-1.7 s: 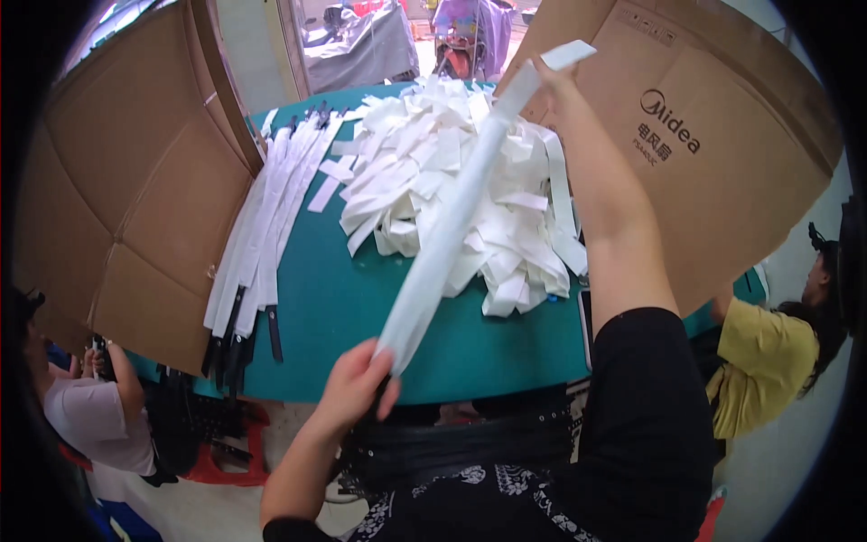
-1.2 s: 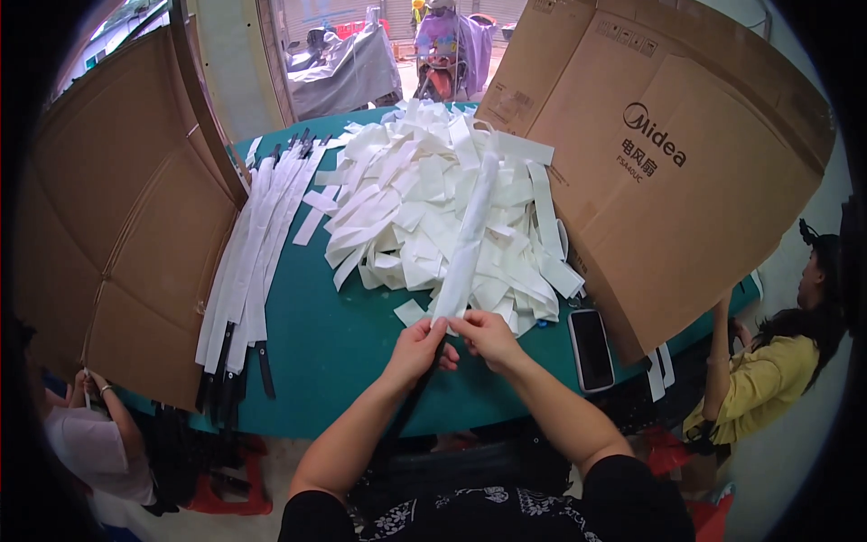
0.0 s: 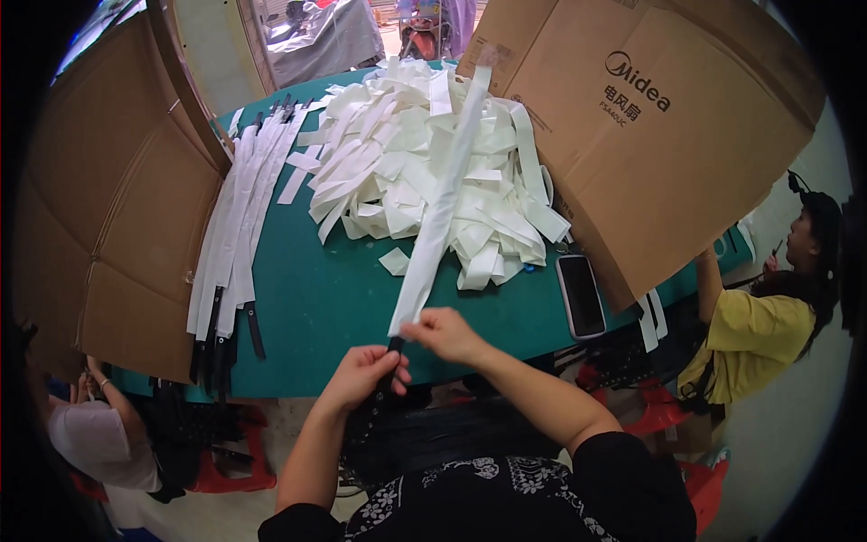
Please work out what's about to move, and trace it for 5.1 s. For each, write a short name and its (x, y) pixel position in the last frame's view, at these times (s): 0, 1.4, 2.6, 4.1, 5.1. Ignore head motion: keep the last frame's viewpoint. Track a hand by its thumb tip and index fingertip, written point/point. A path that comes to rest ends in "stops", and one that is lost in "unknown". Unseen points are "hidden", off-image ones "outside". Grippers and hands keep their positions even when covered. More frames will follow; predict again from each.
white fabric sleeve: (442, 206) (349, 262) hidden hidden hidden
black belt with eyelets: (392, 355) (349, 262) hidden hidden hidden
white fabric sleeve: hidden hidden (468, 250) (523, 263) (528, 242)
left hand: (395, 353)/(405, 362) (268, 389)/(270, 392) (416, 150)/(401, 150) (521, 380)/(517, 380) (439, 411)/(441, 402)
right hand: (405, 323)/(414, 336) (445, 101)/(441, 100) (470, 273)/(465, 276) (521, 328)/(515, 334) (519, 299)/(512, 309)

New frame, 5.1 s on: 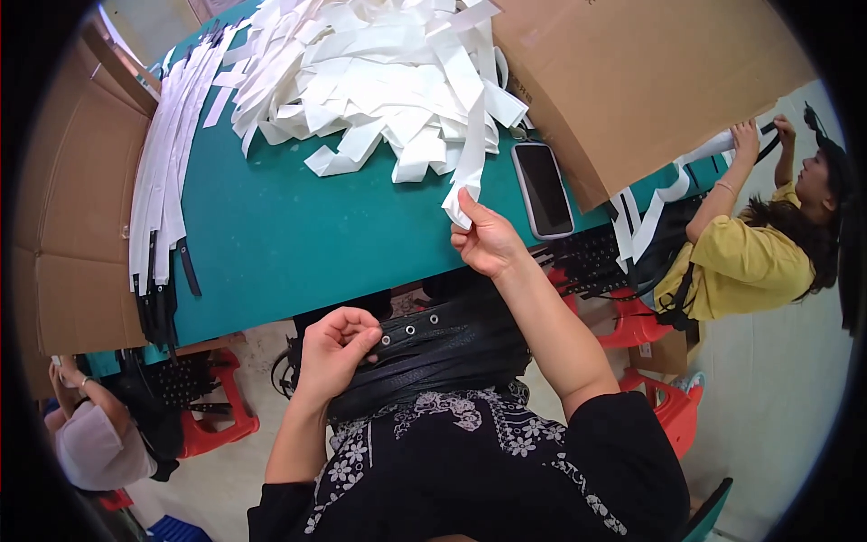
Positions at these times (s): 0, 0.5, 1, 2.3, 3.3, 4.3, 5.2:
white fabric sleeve: (473, 122) (465, 121) (461, 121) (353, 156) (371, 181) (366, 247) (393, 79)
black belt with eyelets: (400, 332) (396, 299) (387, 288) (290, 318) (306, 363) (305, 385) (310, 304)
left hand: (376, 332)/(378, 321) (369, 321)/(373, 326) (361, 309)/(366, 318) (278, 337)/(288, 341) (297, 371)/(307, 382) (294, 415)/(299, 427) (340, 213)/(349, 231)
right hand: (465, 190)/(458, 202) (459, 196)/(447, 202) (440, 214)/(431, 216) (289, 282)/(288, 281) (301, 332)/(301, 319) (397, 161)/(386, 162) (398, 125)/(411, 158)

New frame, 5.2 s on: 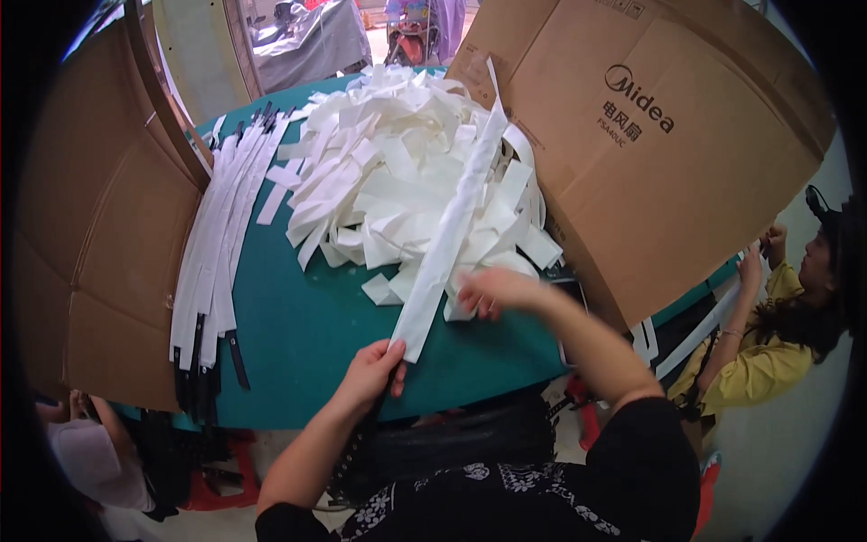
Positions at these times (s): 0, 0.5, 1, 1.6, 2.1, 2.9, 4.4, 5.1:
white fabric sleeve: (455, 224) (453, 236) (442, 250) (427, 262) (426, 251) (341, 267) hidden hidden
black belt with eyelets: (368, 417) (383, 376) (380, 381) (360, 401) (358, 406) (341, 267) hidden hidden
white fabric sleeve: hidden hidden hidden hidden hidden hidden (402, 218) (474, 294)
left hand: (402, 343)/(408, 359) (376, 387)/(386, 400) (376, 391)/(388, 390) (360, 405)/(371, 413) (350, 422)/(360, 425) (249, 415)/(253, 428) (394, 326)/(411, 328) (438, 345)/(448, 329)
right hand: (456, 267)/(463, 294) (403, 342)/(402, 344) (391, 355)/(391, 355) (366, 385)/(368, 382) (362, 388)/(361, 382) (446, 97)/(436, 98) (425, 232)/(426, 226) (504, 345)/(498, 353)

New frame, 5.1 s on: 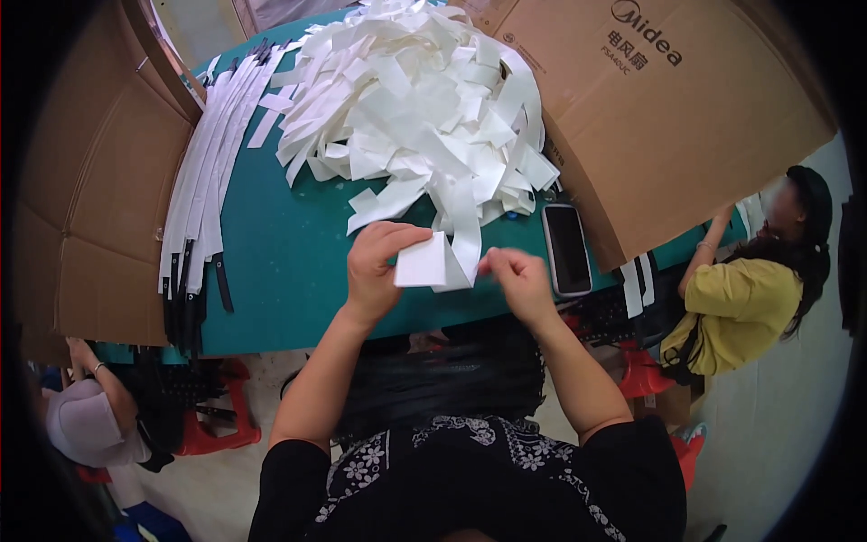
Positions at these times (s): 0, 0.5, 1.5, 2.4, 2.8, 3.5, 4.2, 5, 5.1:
white fabric sleeve: (457, 196) (478, 202) (515, 210) (481, 208) (472, 215) (461, 213) (484, 209) (464, 217) (457, 219)
black belt with eyelets: hidden hidden (467, 343) (421, 325) (400, 370) (391, 378) (404, 355) (397, 358) (389, 367)
left hand: (417, 252)/(427, 233) (459, 336)/(455, 333) (448, 357)/(453, 340) (429, 342)/(440, 318) (430, 326)/(420, 339) (431, 332)/(418, 334) (390, 355)/(401, 395) (394, 366)/(399, 397) (402, 378)/(396, 400)
right hand: (489, 257)/(483, 267) (537, 265)/(525, 274) (550, 286)/(543, 277) (504, 281)/(494, 274) (456, 310)/(446, 303) (426, 318)/(414, 325) (447, 279)/(437, 285) (413, 317)/(412, 317) (403, 329)/(404, 332)

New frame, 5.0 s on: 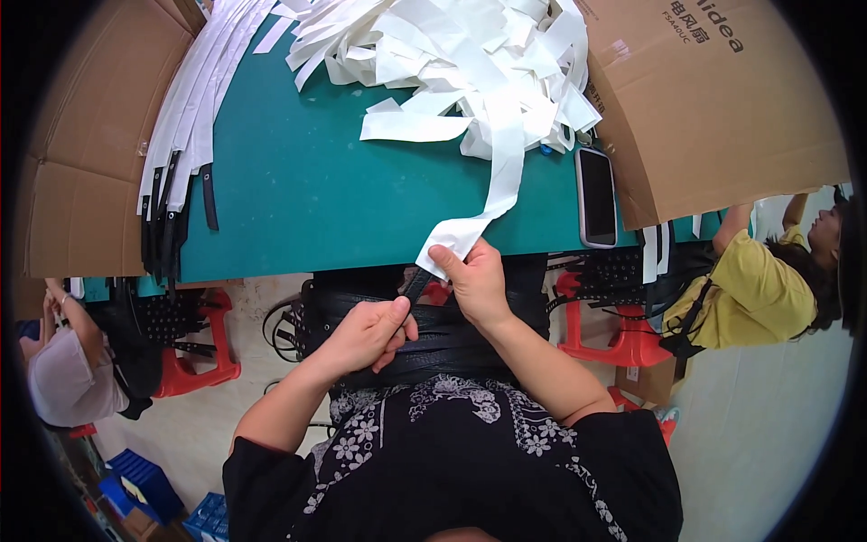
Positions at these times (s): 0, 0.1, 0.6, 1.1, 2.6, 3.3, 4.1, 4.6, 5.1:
white fabric sleeve: (507, 142) (499, 143) (493, 150) (484, 169) (412, 210) (408, 208) (422, 181) (409, 195) (400, 210)
black belt with eyelets: (410, 293) (399, 303) (363, 334) (333, 304) (331, 379) (326, 402) (323, 387) (318, 410) (315, 420)
left hand: (407, 301)/(408, 339) (414, 317)/(403, 342) (380, 319)/(388, 329) (324, 320)/(327, 325) (326, 388)/(336, 396) (320, 387)/(329, 386) (316, 396)/(329, 403) (318, 408)/(325, 409) (289, 396)/(311, 391)
right hand: (435, 246)/(432, 247) (421, 259)/(420, 263) (376, 294)/(378, 286) (357, 268)/(358, 267) (317, 365)/(316, 343) (313, 381)/(312, 365) (309, 377)/(307, 350) (309, 401)/(306, 379) (303, 412)/(292, 375)

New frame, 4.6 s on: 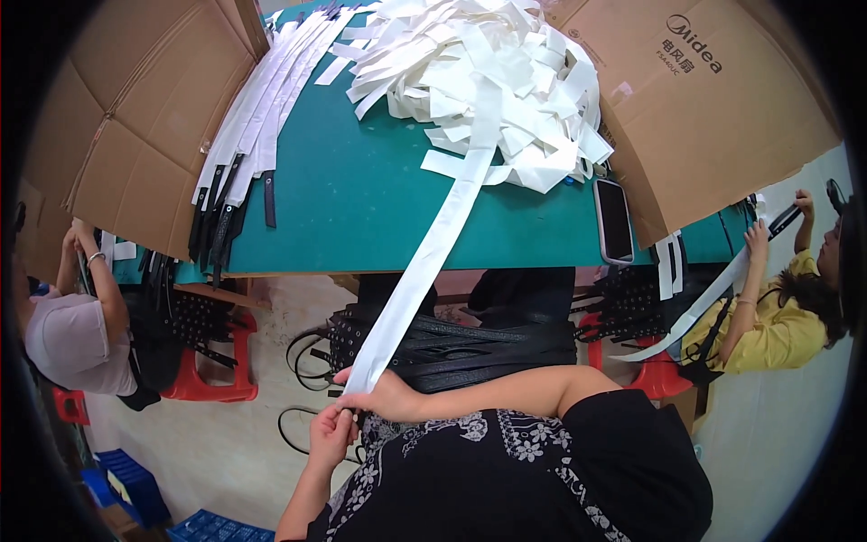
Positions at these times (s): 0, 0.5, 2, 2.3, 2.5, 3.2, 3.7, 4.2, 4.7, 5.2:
white fabric sleeve: (454, 214) (445, 226) (512, 77) (505, 85) (512, 84) (517, 88) (502, 101) (480, 130) (327, 77) (257, 91)
black belt with eyelets: (348, 415) (345, 421) (431, 222) (424, 238) (431, 223) (438, 216) (413, 258) (480, 130) (327, 77) (252, 100)
left hand: (349, 411)/(355, 414) (323, 392)/(344, 393) (422, 215)/(430, 230) (434, 201)/(442, 218) (434, 211)/(441, 227) (434, 219)/(444, 241) (424, 201)/(425, 218) (405, 254)/(410, 264) (240, 201)/(244, 201) (217, 155)/(207, 151)
right hand: (343, 400)/(341, 380) (336, 407)/(328, 373) (469, 167)/(469, 188) (455, 178)/(455, 205) (460, 173)/(460, 200) (459, 181)/(460, 209) (429, 227)/(438, 252) (455, 173)/(443, 192) outside (438, 36)/(439, 46)

